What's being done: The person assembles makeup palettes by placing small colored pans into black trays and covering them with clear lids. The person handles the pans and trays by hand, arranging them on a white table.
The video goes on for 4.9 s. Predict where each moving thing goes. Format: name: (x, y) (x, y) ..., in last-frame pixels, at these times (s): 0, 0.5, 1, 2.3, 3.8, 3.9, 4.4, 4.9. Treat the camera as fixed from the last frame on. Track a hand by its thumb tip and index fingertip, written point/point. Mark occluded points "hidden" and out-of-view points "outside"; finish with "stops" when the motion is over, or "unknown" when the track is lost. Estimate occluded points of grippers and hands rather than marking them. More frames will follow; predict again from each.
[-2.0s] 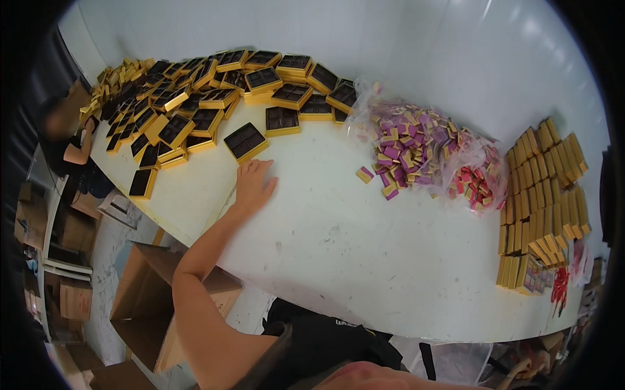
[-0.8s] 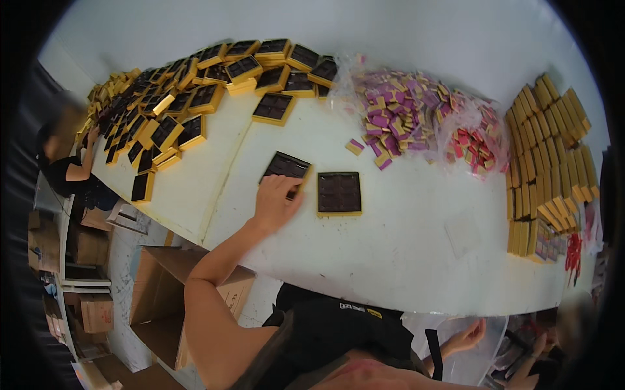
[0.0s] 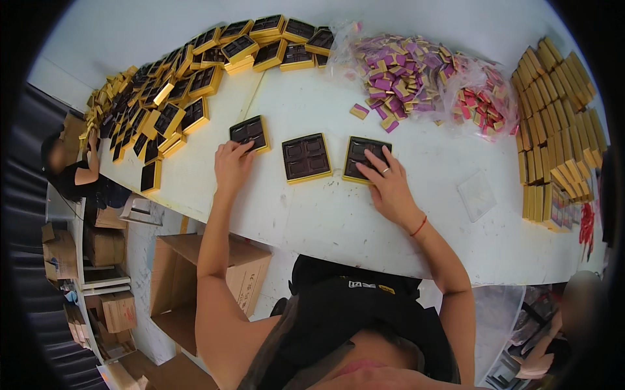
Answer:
black tray with gold rim: (366, 160) (421, 187) (455, 200) stops
black tray with gold rim: (249, 136) (371, 194) stops
black tray with gold rim: (194, 114) (194, 114) (247, 136) (326, 161) stops
pink and gold pan: hidden hidden hidden (456, 110) (442, 168) (442, 176) (470, 136) hidden
pink and gold pan: hidden hidden hidden (484, 117) (462, 174) (457, 175) hidden hidden
left hand: (252, 153)/(252, 143) (260, 144)/(253, 131) (242, 155)/(233, 155) (458, 104)/(459, 104) (445, 180)/(464, 149) (447, 189)/(466, 156) (390, 153)/(396, 135) (359, 127)/(355, 112)
right hand: (373, 187)/(361, 166) (414, 214)/(414, 192) (482, 337)/(488, 340) (487, 120)/(485, 114) (466, 176)/(463, 164) (462, 177)/(457, 164) (467, 144)/(469, 135) (385, 129)/(397, 119)

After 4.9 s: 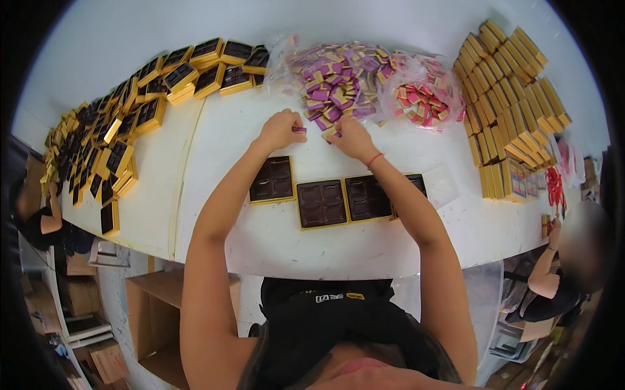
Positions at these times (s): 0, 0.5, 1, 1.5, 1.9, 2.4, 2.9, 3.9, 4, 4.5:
purple and gold pan: (299, 130) (271, 131) (257, 167) (258, 169) stops
purple and gold pan: (331, 134) (327, 141) (295, 155) (279, 187) stops
purple and gold pan: hidden hidden hidden hidden hidden (311, 106) (308, 184) (313, 195) (311, 196) (304, 193)
purple and gold pan: hidden hidden hidden hidden (317, 122) (343, 130) (341, 191) (331, 212) stops
left hand: (302, 141)/(296, 127) (287, 138)/(283, 134) (258, 162)/(265, 149) unknown
right hand: (327, 138)/(338, 127) (322, 149)/(340, 133) (304, 161)/(302, 151) (288, 185)/(284, 181) (319, 130)/(324, 127) (347, 130)/(336, 125) (343, 193)/(335, 185) (336, 219)/(333, 207) (336, 233)/(333, 215) (330, 194)/(327, 178)

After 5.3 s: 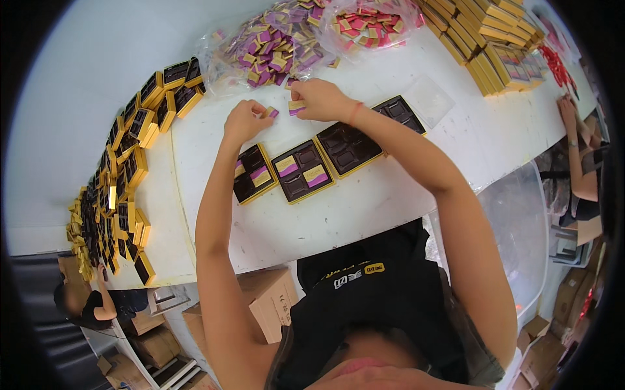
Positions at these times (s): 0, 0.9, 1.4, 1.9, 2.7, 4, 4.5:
purple and gold pan: (270, 112) (340, 139) (332, 147) (323, 155) stops
purple and gold pan: (296, 106) (360, 152) (356, 161) (352, 170) stops
purple and gold pan: hidden hidden hidden hidden (250, 91) (377, 128) (377, 128)
purple and gold pan: hidden hidden hidden hidden (279, 50) (407, 139) (407, 139)
left hand: (272, 121)/(262, 111) (350, 184)/(340, 142) (351, 182)/(343, 142) (293, 140)/(285, 116) (269, 96)/(258, 83) (368, 67)/(363, 60) (358, 47)/(359, 36)
right hand: (298, 116)/(300, 100) (372, 185)/(359, 152) (375, 174)/(360, 154) (301, 91)/(297, 80) (274, 66)/(277, 62) (399, 87)/(396, 82) (368, 48)/(366, 41)

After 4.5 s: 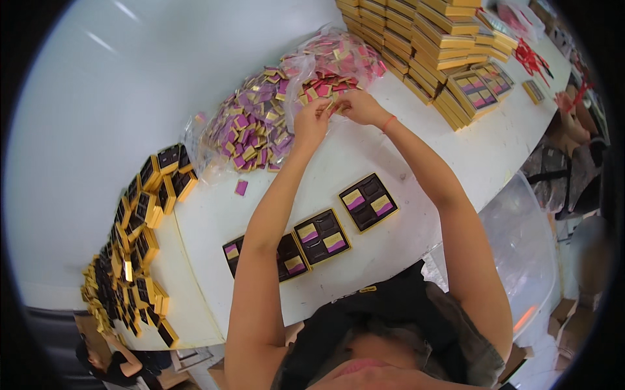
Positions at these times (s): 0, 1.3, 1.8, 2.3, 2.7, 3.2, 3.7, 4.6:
pink and gold pan: (324, 108) (280, 272) stops
pink and gold pan: (338, 104) (292, 250) stops
pink and gold pan: hidden hidden (325, 117) (311, 171) (320, 248) (326, 249) (321, 254) (321, 254)
pink and gold pan: hidden hidden (340, 93) (341, 145) (326, 224) (329, 228) stops
pink and gold pan: hidden hidden hidden hidden hidden hidden (310, 90) (329, 218)
pink and gold pan: hidden hidden hidden hidden hidden hidden (353, 107) (373, 181)
left hand: (330, 114)/(329, 102) (292, 279)/(281, 262) (325, 122)/(323, 114) (309, 174)/(306, 160) (319, 253)/(312, 239) (336, 270)/(328, 245) (334, 100)/(332, 96) (330, 217)/(333, 201)
right hand: (340, 112)/(338, 103) (308, 247)/(298, 242) (339, 97)/(343, 91) (336, 141)/(341, 139) (328, 220)/(327, 214) (355, 250)/(334, 227) (355, 111)/(355, 101) (376, 177)/(367, 173)

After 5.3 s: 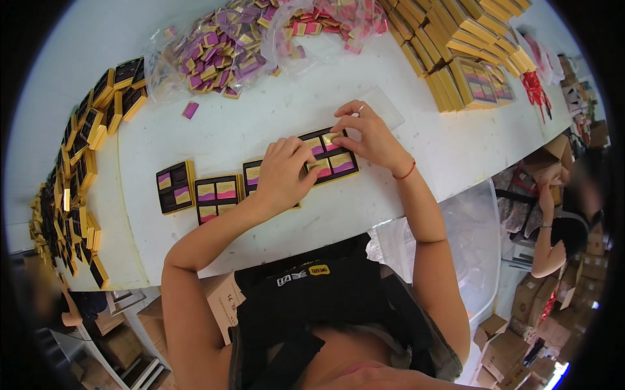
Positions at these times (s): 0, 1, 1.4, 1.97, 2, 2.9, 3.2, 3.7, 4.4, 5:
clear plastic lid: (383, 109) (383, 109) (383, 109) (383, 109) (383, 109) hidden hidden (391, 128) (333, 162) (325, 161)
purple and gold pan: (164, 180) (164, 180) (164, 180) (164, 180) (164, 180) (164, 180) (157, 196) (161, 192) stops
pink and gold pan: hidden hidden (264, 64) (160, 206) (160, 206) (173, 195) (167, 210) stops
pink and gold pan: hidden hidden (336, 28) (191, 144) (189, 147) (184, 172) (174, 184) stops
left hand: (313, 169)/(311, 158) (311, 37)/(309, 34) (281, 78)/(256, 48) (167, 210)/(158, 194) (167, 211)/(160, 195) (189, 211)/(174, 190) (191, 225)/(175, 205) (299, 197)/(297, 145) (324, 189)/(334, 131) (318, 187)/(331, 138)
right hand: (338, 139)/(339, 131) (334, 30)/(332, 28) (333, 31)/(329, 27) (191, 149)/(181, 138) (189, 152)/(179, 142) (196, 183)/(194, 179) (336, 146)/(316, 101) (392, 124)/(394, 102) (473, 219)/(485, 217) (434, 271)/(451, 287)

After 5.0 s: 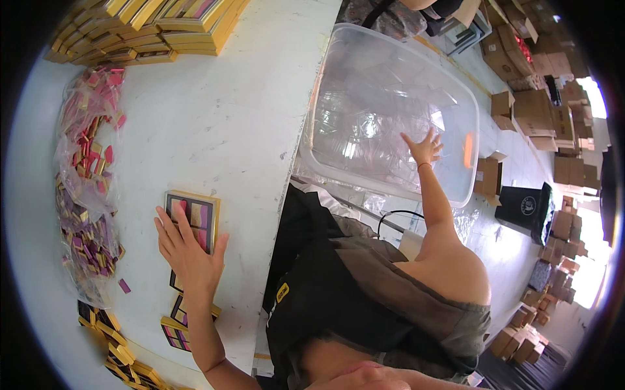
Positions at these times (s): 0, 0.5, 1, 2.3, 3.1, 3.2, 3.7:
black tray with gold rim: (187, 281) (187, 281) (187, 281) (187, 281) (195, 230) (193, 235) (208, 236)
clear plastic lid: (192, 222) (200, 191) stops
clear plastic lid: hidden hidden hidden (198, 257) (200, 221) (198, 226) (212, 231)
clear plastic lid: hidden hidden hidden (231, 214) (218, 213) (221, 206) (232, 188)
purple and gold pan: (201, 285) (201, 285) (201, 285) (201, 285) (204, 233) (202, 239) (215, 234)
left hand: (218, 233)/(175, 205) (214, 243)/(168, 213) (199, 318)/(165, 317) (217, 283)/(170, 255) (225, 245)/(175, 210) (223, 243)/(173, 211) (229, 246)/(191, 209)
right hand: (403, 136)/(432, 129) (414, 122)/(433, 123) (421, 122)/(425, 115) (242, 217)/(230, 185) (235, 210)/(221, 183) (238, 203)/(226, 178) (249, 183)/(239, 161)

